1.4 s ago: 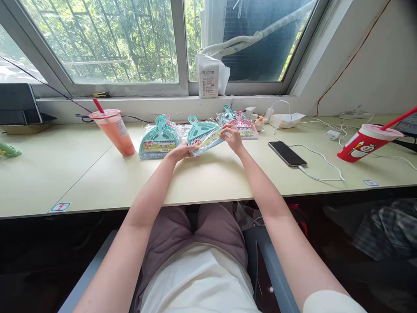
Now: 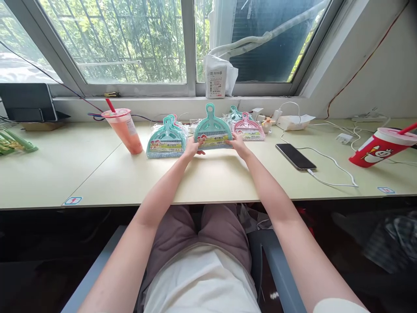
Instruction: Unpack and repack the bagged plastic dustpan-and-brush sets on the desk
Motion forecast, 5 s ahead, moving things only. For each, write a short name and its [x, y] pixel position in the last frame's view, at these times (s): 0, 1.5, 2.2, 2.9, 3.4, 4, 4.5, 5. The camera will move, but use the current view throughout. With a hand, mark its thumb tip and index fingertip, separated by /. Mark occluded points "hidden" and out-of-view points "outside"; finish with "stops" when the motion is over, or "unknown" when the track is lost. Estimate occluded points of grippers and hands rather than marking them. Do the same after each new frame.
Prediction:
bagged teal dustpan-and-brush set: [212, 131] [203, 137] [204, 138] hidden hidden hidden hidden hidden
bagged pink dustpan-and-brush set: [248, 129] [248, 129] [241, 128] [215, 123] [212, 126] [211, 123] [215, 129] [213, 131]
left hand: [206, 139]/[202, 137] [209, 150]/[209, 144] [209, 150]/[209, 144] [194, 123]/[206, 125] unknown
right hand: [224, 141]/[225, 135] [210, 135]/[212, 133] [248, 135]/[255, 130] [226, 129]/[232, 128] [220, 137]/[216, 135] [224, 127]/[225, 130] [223, 131]/[228, 128] [221, 133]/[227, 126]

